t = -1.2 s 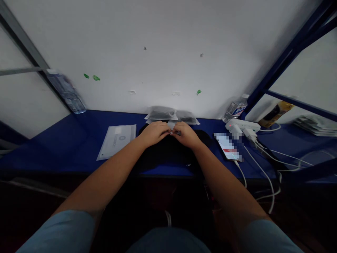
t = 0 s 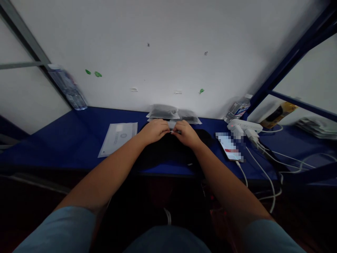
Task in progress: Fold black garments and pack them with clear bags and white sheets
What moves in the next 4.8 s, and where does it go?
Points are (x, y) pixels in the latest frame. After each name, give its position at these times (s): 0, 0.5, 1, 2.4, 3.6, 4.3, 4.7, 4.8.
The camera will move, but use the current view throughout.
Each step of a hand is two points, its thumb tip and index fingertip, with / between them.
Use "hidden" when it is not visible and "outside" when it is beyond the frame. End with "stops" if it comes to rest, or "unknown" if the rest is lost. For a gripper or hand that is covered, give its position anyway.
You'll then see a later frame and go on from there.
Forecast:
right hand: (172, 132)/(174, 134) (175, 131)/(175, 132) (176, 131)/(177, 134) (171, 127)/(169, 130) (171, 128)/(170, 130) (171, 133)/(170, 128) (173, 130)/(175, 133) (174, 130)/(175, 133)

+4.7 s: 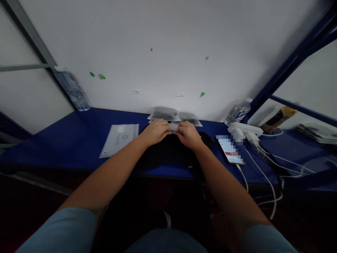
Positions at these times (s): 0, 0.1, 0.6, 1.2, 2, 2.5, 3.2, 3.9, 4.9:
frosted clear zip bag: (173, 127) (172, 127) (171, 128) (175, 130) (173, 128) (171, 126) (165, 124) (129, 135) (122, 135)
black garment: hidden hidden hidden (174, 136) (170, 136) (170, 134) (172, 134) (165, 138) (163, 137)
left hand: (171, 132)/(168, 134) (169, 131)/(166, 133) (161, 132)/(158, 134) (169, 134)/(168, 130) (170, 130)/(170, 132) (157, 130)/(166, 121) (147, 125)/(159, 120) (107, 145)/(120, 130) (141, 128)/(137, 123)
right hand: (174, 132)/(175, 135) (175, 132)/(176, 135) (179, 136)/(180, 134) (181, 129)/(183, 132) (173, 137)/(170, 132) (185, 133)/(173, 126) (185, 137)/(169, 126) (175, 140)/(159, 139) (174, 136)/(170, 138)

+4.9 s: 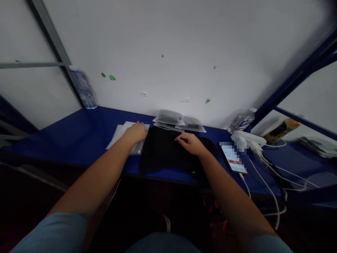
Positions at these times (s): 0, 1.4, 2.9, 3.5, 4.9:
black garment: (168, 141) (175, 146) (176, 148) (178, 149) (182, 150)
left hand: (147, 130)/(143, 124) (160, 135)/(160, 133) (164, 145)/(170, 137) (159, 136)/(156, 135) (152, 152)/(150, 153)
right hand: (179, 140)/(175, 142) (190, 148)/(194, 148) (193, 147)/(190, 140) (203, 141)/(204, 135) (224, 164)/(216, 162)

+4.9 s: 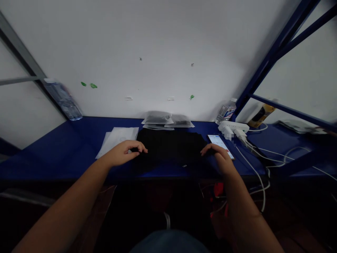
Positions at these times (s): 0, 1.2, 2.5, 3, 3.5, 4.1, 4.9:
frosted clear zip bag: (158, 117) (158, 117) (158, 117) (158, 117) (158, 117) (160, 117) (165, 121)
left hand: (141, 154)/(140, 156) (144, 127)/(144, 128) (163, 147)/(155, 136) (162, 147)/(155, 137) (158, 130)/(155, 122) (156, 120)/(156, 115) (157, 121)/(160, 115)
right hand: (211, 154)/(204, 154) (190, 126)/(189, 126) (171, 146)/(174, 136) (168, 141)/(170, 131) (167, 142)/(167, 133) (168, 141)/(168, 134) (172, 133)/(173, 126)

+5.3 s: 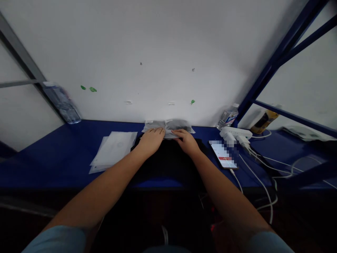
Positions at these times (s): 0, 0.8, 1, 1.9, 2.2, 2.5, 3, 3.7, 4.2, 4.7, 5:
frosted clear zip bag: (166, 134) (165, 133) (164, 134) (157, 134) (158, 134) (159, 133) (163, 134) (170, 133) (168, 137) (174, 141) (171, 142)
black garment with small white tag: hidden (166, 135) (164, 136) hidden hidden hidden (163, 137) (170, 133) (169, 139) (171, 147) (169, 144)
left hand: (161, 137)/(165, 130) (150, 131)/(150, 133) (153, 133)/(153, 134) (154, 135)/(152, 138) (155, 135)/(155, 136) (155, 135)/(155, 138) (156, 134)/(155, 138) (153, 133)/(151, 135) (162, 139)/(157, 142) (175, 154)/(171, 156) (160, 147)/(168, 134)
right hand: (175, 138)/(169, 132) (180, 135)/(177, 130) (170, 141)/(168, 130) (156, 134)/(157, 136) (158, 134)/(159, 135) (158, 135)/(158, 135) (169, 133)/(169, 135) (188, 134)/(186, 133) (178, 140)/(172, 137) (174, 149)/(168, 139) (177, 148)/(166, 140)

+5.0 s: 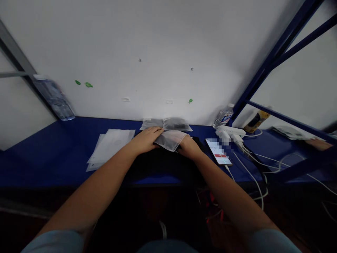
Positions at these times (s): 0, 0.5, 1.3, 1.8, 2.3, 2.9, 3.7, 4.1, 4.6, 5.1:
frosted clear zip bag: (170, 140) (168, 138) (154, 131) (120, 137) (117, 143) (112, 142) (111, 146) stops
black garment with small white tag: (167, 142) (169, 142) (165, 143) (150, 145) (152, 147) (154, 148) (153, 147) (164, 145) (165, 151) (167, 151)
left hand: (159, 144)/(166, 131) (149, 137)/(157, 132) (134, 130)/(147, 122) (96, 142)/(105, 129) (93, 151)/(102, 140) (128, 142)/(135, 131) (139, 149)/(140, 136) (139, 149)/(145, 136) (145, 148)/(149, 139) (141, 156)/(156, 146)
right hand: (176, 146)/(165, 137) (181, 144)/(168, 138) (177, 142)/(166, 140) (159, 143)/(145, 146) (168, 148)/(149, 147) (140, 157)/(146, 139) (153, 147)/(150, 138) (178, 143)/(180, 129) (181, 153)/(185, 143) (191, 150)/(187, 136)

